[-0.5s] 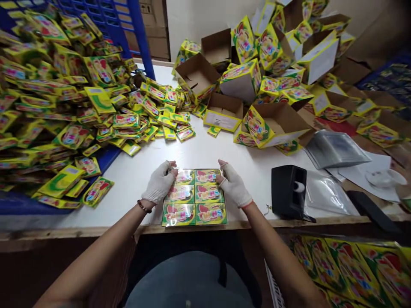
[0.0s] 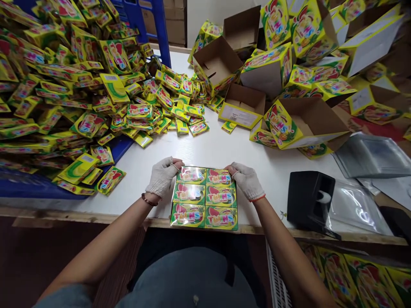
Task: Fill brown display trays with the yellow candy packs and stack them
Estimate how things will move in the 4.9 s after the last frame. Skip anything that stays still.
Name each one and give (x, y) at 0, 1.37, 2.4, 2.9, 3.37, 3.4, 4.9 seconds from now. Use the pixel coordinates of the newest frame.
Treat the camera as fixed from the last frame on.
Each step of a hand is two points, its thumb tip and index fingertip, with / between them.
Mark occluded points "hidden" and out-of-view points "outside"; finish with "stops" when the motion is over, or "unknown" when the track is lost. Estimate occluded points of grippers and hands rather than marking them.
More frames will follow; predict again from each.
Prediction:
plastic-wrapped bundle of yellow candy packs: (205, 198) (207, 193) (203, 191) (204, 188) (205, 187) (204, 187) (206, 190)
left hand: (183, 163)/(182, 165) (234, 188)/(239, 177) (239, 209)/(243, 185) (239, 211)/(241, 182) (239, 211)/(241, 182) (239, 212)/(241, 183) (188, 221)/(202, 216)
right hand: (228, 168)/(226, 176) (238, 219)/(241, 196) (255, 223)/(252, 225) (339, 215)/(333, 217) unknown

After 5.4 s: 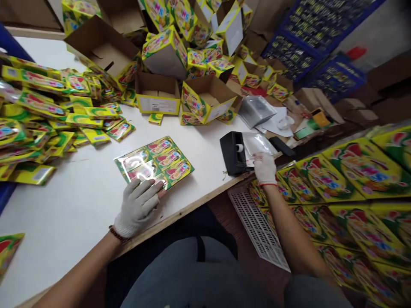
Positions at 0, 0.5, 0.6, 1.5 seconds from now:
left hand: (156, 199)/(167, 195) (157, 195)/(167, 193) (156, 196)/(166, 193) (166, 199)/(168, 194)

